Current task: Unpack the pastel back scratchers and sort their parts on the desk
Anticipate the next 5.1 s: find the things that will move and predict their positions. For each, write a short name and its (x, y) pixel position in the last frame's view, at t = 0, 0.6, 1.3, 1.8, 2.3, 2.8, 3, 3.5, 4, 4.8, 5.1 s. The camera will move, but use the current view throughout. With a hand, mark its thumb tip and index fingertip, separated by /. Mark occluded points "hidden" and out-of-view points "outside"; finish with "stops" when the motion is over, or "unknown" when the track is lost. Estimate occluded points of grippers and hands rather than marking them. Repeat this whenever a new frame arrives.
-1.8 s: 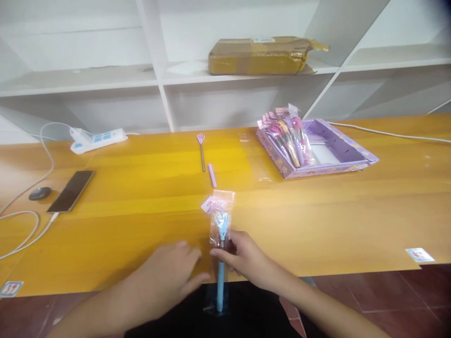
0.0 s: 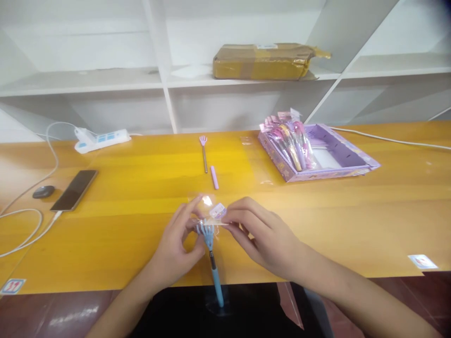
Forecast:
pink header card: (216, 223) (207, 189) (206, 195) (204, 199) (202, 203) (201, 205) (201, 206) (201, 207) (203, 205) (197, 211) (199, 219)
left hand: (203, 235)/(202, 197) (202, 233)/(196, 211) (202, 238)/(192, 191) (200, 242)/(196, 194) (199, 241)/(196, 194) (198, 241)/(194, 196) (198, 240)/(198, 199) (199, 240)/(199, 198) (200, 232)/(200, 199) (188, 213)/(193, 204) (193, 218)/(195, 211)
right hand: (227, 224)/(221, 222) (216, 189)/(216, 186) (212, 191)/(201, 182) (209, 197)/(203, 191) (209, 202)/(200, 195) (207, 207)/(201, 200) (208, 203)/(205, 200) (208, 207)/(204, 205) (213, 203)/(201, 199) (208, 232)/(196, 226) (215, 241)/(204, 236)

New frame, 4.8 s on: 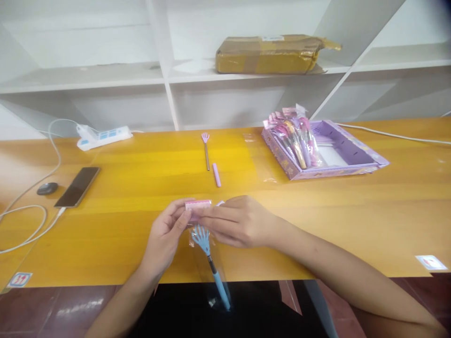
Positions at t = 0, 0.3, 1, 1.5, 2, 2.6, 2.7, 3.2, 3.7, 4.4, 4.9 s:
blue back scratcher in clear bag: (210, 259) (211, 262) (224, 256) (332, 115) (300, 131) (310, 136) stops
pink header card: (199, 209) (201, 217) (209, 215) (339, 68) (286, 113) stops
purple scratcher claw with telescopic metal rod: (206, 151) (206, 151) (206, 151) (206, 151) (206, 151) (206, 151) (202, 153) (206, 181) (236, 235) (260, 224) (255, 224)
purple scratcher handle: (216, 175) (216, 175) (216, 175) (216, 175) (216, 175) (216, 175) (216, 174) (221, 192) (225, 247) (193, 233) (197, 235)
left hand: (190, 211)/(195, 202) (195, 216)/(196, 209) (192, 233)/(188, 201) (184, 232)/(180, 203) (185, 230)/(184, 204) (205, 151)/(201, 153) (208, 153)/(202, 153) (205, 179)/(207, 190) (210, 245)/(204, 255) (183, 237)/(192, 233) (185, 239)/(192, 237)
right hand: (210, 230)/(198, 224) (216, 239)/(206, 234) (225, 273)/(232, 272) (330, 109)/(320, 114) (298, 139)/(312, 123) (216, 166)/(226, 173) (211, 172)/(221, 179) (215, 190)/(218, 199) (235, 224)/(227, 230) (299, 207)/(281, 219) (292, 211)/(270, 221)

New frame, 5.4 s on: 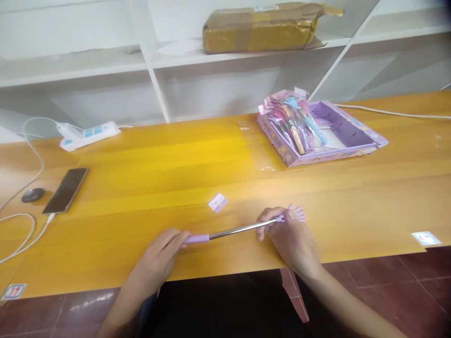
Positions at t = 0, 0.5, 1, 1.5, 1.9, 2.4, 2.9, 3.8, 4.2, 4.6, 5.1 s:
purple scratcher claw with telescopic metal rod: (254, 225) (249, 218) (246, 223) (244, 228) (246, 233) (239, 232) (244, 237) (241, 238) (240, 233) (229, 243) (232, 227)
purple scratcher handle: (196, 239) (191, 233) (188, 236) (188, 241) (193, 244) (188, 241) (199, 245) (205, 246) (205, 242) (185, 238) (162, 234)
left hand: (176, 242)/(191, 236) (178, 237)/(186, 231) (178, 240)/(183, 234) (176, 244)/(183, 236) (180, 249)/(187, 241) (180, 244)/(181, 241) (185, 247)/(194, 242) (194, 251)/(200, 246) (197, 248)/(199, 243) (196, 245)/(203, 236) (152, 233)/(166, 228)
right hand: (287, 209)/(263, 219) (272, 207)/(270, 193) (277, 208)/(269, 209) (272, 215)/(265, 214) (270, 223)/(262, 218) (264, 233)/(250, 220) (269, 236)/(253, 237) (261, 237)/(248, 240) (261, 234)/(249, 233) (248, 244)/(234, 235) (296, 222)/(280, 220)

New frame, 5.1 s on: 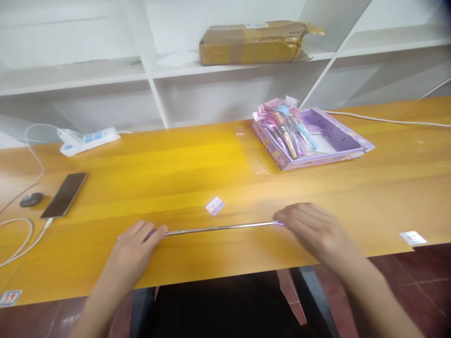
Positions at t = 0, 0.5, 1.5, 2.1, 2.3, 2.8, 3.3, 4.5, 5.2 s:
purple scratcher claw with telescopic metal rod: (227, 227) (248, 223) (248, 221) (227, 234) (225, 231) (220, 234) (222, 236) (250, 216) (255, 212)
purple scratcher handle: (161, 236) (125, 237) (125, 240) (193, 244) (191, 237) (191, 237) (196, 240) (110, 227) (128, 228)
left hand: (151, 235)/(164, 230) (120, 235)/(129, 232) (106, 240)/(116, 241) (169, 241)/(181, 249) (172, 235)/(184, 243) (182, 233)/(186, 239) (191, 240)/(195, 238) (94, 223)/(98, 234) (114, 227)/(121, 235)
right hand: (289, 223)/(274, 221) (367, 206)/(354, 209) (361, 207)/(352, 202) (252, 228)/(241, 226) (243, 230)/(234, 231) (236, 234)/(234, 235) (244, 233)/(238, 237) (380, 202)/(364, 205) (354, 205)/(347, 197)

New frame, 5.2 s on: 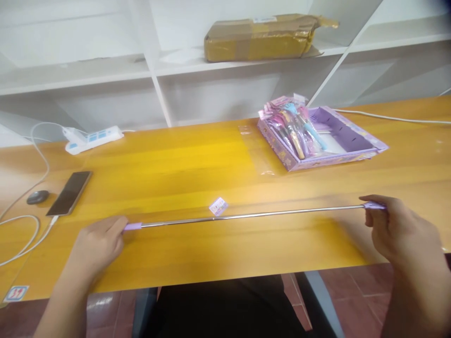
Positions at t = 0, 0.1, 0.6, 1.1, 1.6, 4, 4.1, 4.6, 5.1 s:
purple scratcher claw with telescopic metal rod: (261, 214) (260, 215) (247, 212) (229, 225) (226, 236) (264, 216) (263, 219) (234, 229) (219, 214)
purple scratcher handle: (132, 227) (149, 230) (150, 233) (175, 236) (201, 240) (125, 235) (126, 238) (199, 240) (185, 228)
left hand: (117, 226)/(125, 234) (133, 228)/(137, 238) (136, 236)/(145, 240) (168, 241)/(176, 245) (192, 241)/(196, 246) (115, 230)/(120, 230) (127, 234)/(122, 241) (201, 240)/(188, 249) (188, 230)/(178, 239)
right hand: (366, 208)/(358, 200) (350, 206)/(343, 199) (336, 199)/(327, 195) (274, 218)/(264, 218) (253, 232)/(247, 236) unknown

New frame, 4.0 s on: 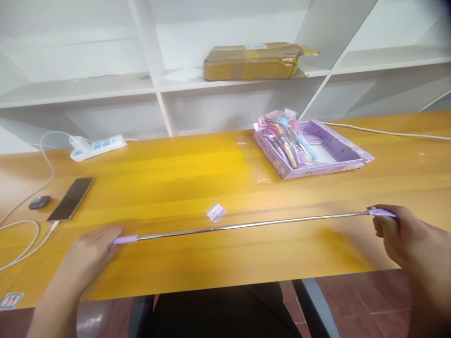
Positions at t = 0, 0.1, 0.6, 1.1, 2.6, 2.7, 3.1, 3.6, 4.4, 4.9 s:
purple scratcher claw with telescopic metal rod: (261, 223) (259, 226) (231, 235) (217, 220) hidden (230, 166) (263, 159) (228, 175) (226, 183) (215, 185)
purple scratcher handle: (125, 240) (126, 243) (197, 246) (184, 234) hidden (217, 187) (238, 175) (240, 179) (244, 185) (233, 186)
clear plastic sleeve: (252, 160) (252, 160) (252, 160) (252, 160) (181, 188) (193, 192) (202, 192) (188, 187) (190, 184) (200, 182)
left hand: (116, 235)/(120, 235) (127, 239)/(122, 246) (200, 245)/(186, 255) (186, 235)/(176, 245) unknown

